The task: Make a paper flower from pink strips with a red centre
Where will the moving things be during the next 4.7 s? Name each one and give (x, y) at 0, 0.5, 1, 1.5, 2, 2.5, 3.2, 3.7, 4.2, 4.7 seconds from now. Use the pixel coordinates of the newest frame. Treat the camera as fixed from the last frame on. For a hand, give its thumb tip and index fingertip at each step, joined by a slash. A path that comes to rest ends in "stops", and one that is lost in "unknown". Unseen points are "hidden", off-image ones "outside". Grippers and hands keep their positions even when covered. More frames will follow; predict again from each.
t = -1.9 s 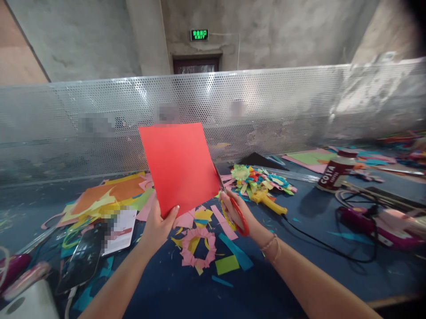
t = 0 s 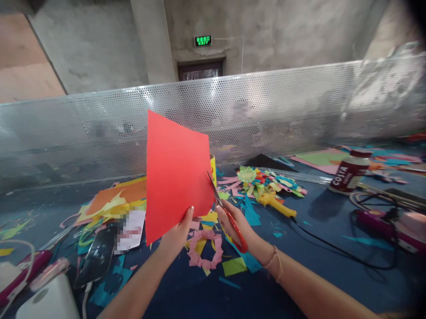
red paper sheet: hidden (184, 174) (173, 176) (177, 174) (179, 173) (180, 173) (181, 174) (188, 173) (188, 175) (197, 179)
red-handled scissors: (225, 211) (225, 211) (223, 216) (224, 216) (225, 215) (225, 213) (222, 218) (222, 218) (219, 221) (220, 221)
right hand: (215, 207)/(217, 213) (216, 207)/(220, 216) (211, 213)/(216, 220) (211, 211)/(214, 220) (212, 211)/(214, 217) (215, 212)/(217, 217) (210, 215)/(216, 222) (209, 216)/(215, 223) (207, 219)/(209, 224) (208, 221)/(213, 227)

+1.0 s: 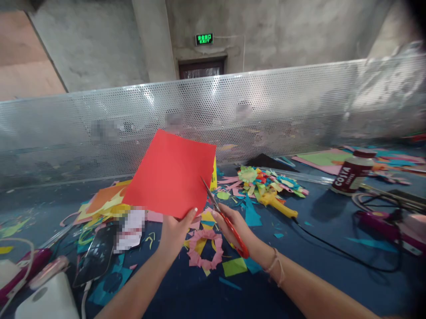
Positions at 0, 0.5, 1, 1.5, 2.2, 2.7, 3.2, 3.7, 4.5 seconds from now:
red paper sheet: (173, 175) (177, 173) (179, 172) (180, 173) (182, 173) (189, 173) (188, 174) (197, 178) (211, 181)
left hand: (196, 206)/(191, 200) (199, 212)/(202, 215) (201, 214)/(202, 219) unknown
right hand: (211, 213)/(217, 220) (211, 211)/(215, 220) (212, 211)/(215, 217) (216, 212)/(218, 216) (210, 214)/(216, 222) (209, 216)/(215, 223) (207, 219)/(209, 224) (208, 221)/(214, 227) (210, 216)/(215, 227)

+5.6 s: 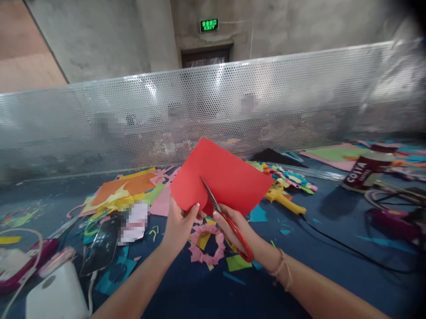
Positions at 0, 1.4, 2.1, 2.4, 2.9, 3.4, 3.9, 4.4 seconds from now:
red paper sheet: hidden (228, 185) (229, 190) (234, 193) (233, 187) (229, 191) (230, 190) hidden
red-handled scissors: (224, 217) (226, 215) (226, 217) (228, 218) (231, 210) (241, 207) (246, 198) hidden
red paper circle: hidden (190, 190) (193, 192) (197, 194) (196, 190) (197, 190) (203, 187) (210, 182)
right hand: (213, 211)/(214, 221) (215, 211)/(208, 213) (213, 210)/(207, 212) (214, 211)/(208, 212) (216, 207)/(222, 215) (223, 198)/(235, 213) (226, 190)/(238, 205) unknown

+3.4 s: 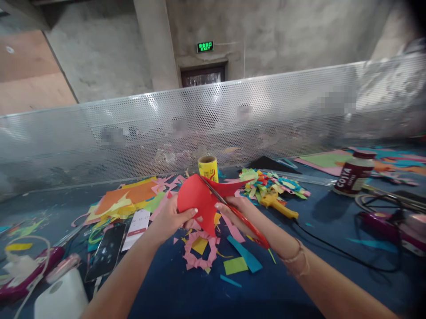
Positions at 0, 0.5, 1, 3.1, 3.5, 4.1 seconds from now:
red paper sheet: (220, 195) (221, 194) hidden (253, 174) stops
red-handled scissors: (233, 210) (237, 202) hidden (238, 198) (242, 213) (241, 208)
red paper circle: (194, 196) (199, 193) (205, 188) (185, 202) (189, 207) (185, 201)
left hand: (200, 209)/(193, 216) (203, 206)/(198, 208) (207, 201)/(207, 196) (189, 208)/(185, 198) (191, 212)/(188, 208) (186, 207)/(184, 202)

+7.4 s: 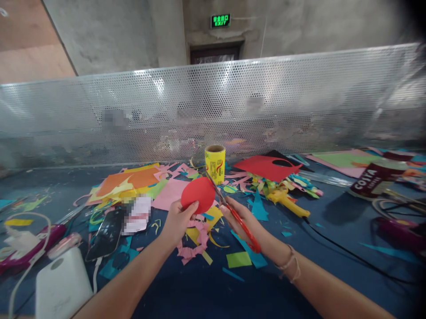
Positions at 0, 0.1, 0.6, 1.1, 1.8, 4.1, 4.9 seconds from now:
left hand: (199, 201)/(193, 214) (198, 200)/(192, 212) (196, 196)/(194, 206) (198, 199)/(195, 208) (198, 198)/(196, 205) (200, 200)/(200, 195) (198, 201)/(198, 202)

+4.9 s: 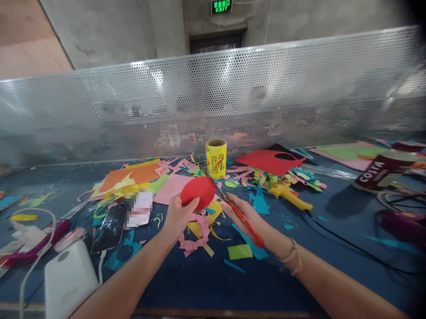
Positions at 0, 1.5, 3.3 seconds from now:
left hand: (199, 196)/(200, 196) (198, 193)/(196, 192) (195, 192)/(192, 190)
right hand: (220, 204)/(222, 209) (220, 203)/(225, 211) (224, 201)/(230, 197)

